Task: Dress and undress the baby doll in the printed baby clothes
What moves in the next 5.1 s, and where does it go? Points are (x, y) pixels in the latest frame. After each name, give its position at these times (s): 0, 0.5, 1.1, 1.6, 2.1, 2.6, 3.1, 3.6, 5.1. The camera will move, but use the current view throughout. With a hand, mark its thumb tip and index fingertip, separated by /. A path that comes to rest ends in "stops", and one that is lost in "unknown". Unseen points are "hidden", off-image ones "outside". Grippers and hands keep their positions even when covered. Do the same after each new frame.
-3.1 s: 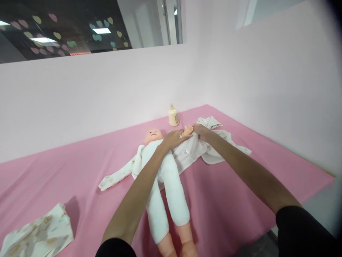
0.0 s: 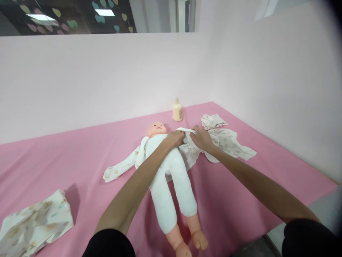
baby doll: (169, 161) (166, 164) (162, 168) (162, 168) (162, 168) (158, 169) (159, 167) stops
white printed baby shirt: (179, 150) (172, 150) (162, 156) (161, 156) (163, 156) (160, 155) (161, 153) (160, 152) (165, 151)
right hand: (192, 133)/(192, 132) (177, 138)/(177, 132) (164, 144)/(167, 145) (164, 154)/(166, 156) (180, 166)/(182, 163) (172, 166)/(181, 168) (164, 136)/(171, 136) (156, 132)/(161, 133) (190, 134)/(191, 138)

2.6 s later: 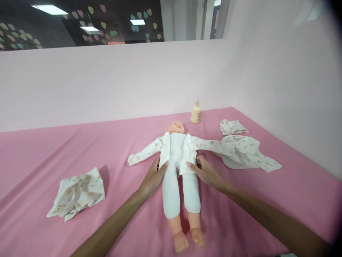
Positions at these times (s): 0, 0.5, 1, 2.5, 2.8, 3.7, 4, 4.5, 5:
left hand: (168, 161)/(168, 157) (170, 135)/(166, 138) (176, 129)/(174, 133) (176, 132)/(174, 135) (176, 132)/(173, 135) (176, 137)/(176, 137) (177, 136)/(176, 136) (174, 133)/(175, 135) (173, 131)/(174, 133)
right hand: (191, 163)/(198, 167) (184, 135)/(190, 135) (177, 130)/(181, 132) (207, 136)/(209, 140) (222, 143)/(222, 146) (179, 136)/(182, 138) (180, 136)/(182, 137) (180, 135)/(182, 137) (178, 129)/(180, 132)

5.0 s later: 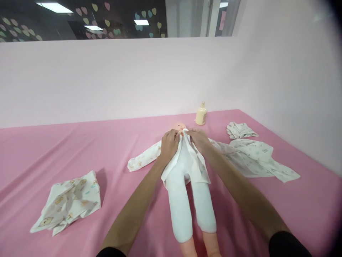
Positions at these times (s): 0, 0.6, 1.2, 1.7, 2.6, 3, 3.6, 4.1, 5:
left hand: (179, 133)/(179, 135) (180, 136)/(180, 137) (181, 138)/(182, 136) (181, 138)/(180, 140) (179, 141)/(180, 143) (179, 140)/(179, 142) (180, 139)/(180, 143) (180, 140)/(181, 139) (179, 141)/(180, 143)
right hand: (184, 131)/(186, 134) (183, 138)/(182, 137) (183, 141)/(186, 142) (185, 142)/(183, 141) (186, 143)/(189, 144) (183, 138)/(189, 143) (181, 138)/(183, 140) (183, 140)/(187, 143) (185, 138)/(184, 141)

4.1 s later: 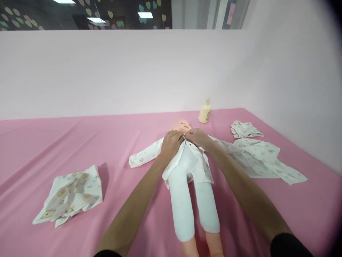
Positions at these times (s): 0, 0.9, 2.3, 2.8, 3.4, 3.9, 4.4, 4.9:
left hand: (183, 137)/(184, 136) (182, 138)/(183, 140) (182, 143)/(181, 146) (183, 141)/(184, 142) (181, 144)/(185, 144) (181, 143)/(184, 143) (182, 144)/(183, 146) (182, 144)/(184, 146)
right hand: (186, 137)/(190, 140) (188, 135)/(188, 138) (195, 145)/(198, 145) (193, 137)/(194, 138) (189, 139)/(190, 140) (187, 141)/(188, 139) (188, 139)/(187, 139) (187, 140)/(186, 141)

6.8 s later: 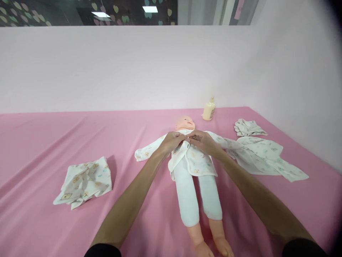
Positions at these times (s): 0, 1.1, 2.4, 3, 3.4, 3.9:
right hand: (188, 140)/(186, 139) (189, 140)/(185, 139) (189, 137)/(188, 139) (192, 139)/(190, 137) stops

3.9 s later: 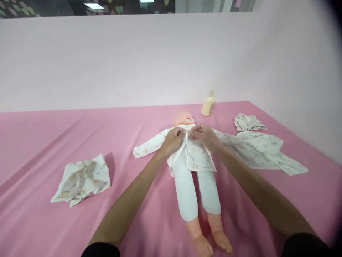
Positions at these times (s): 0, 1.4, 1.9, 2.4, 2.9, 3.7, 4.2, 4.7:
left hand: (186, 131)/(186, 135) (184, 150)/(175, 153) (183, 150)/(187, 146) (183, 151)/(188, 148) (185, 150)/(188, 148) (184, 151)/(189, 148) (186, 151)/(189, 149) (188, 148)/(190, 149)
right hand: (188, 131)/(191, 131) (187, 151)/(191, 146) (201, 151)/(204, 150) (197, 145)/(195, 148) (193, 147)/(193, 150) (190, 148)/(190, 147) (191, 147)/(190, 148) (193, 146)/(189, 147)

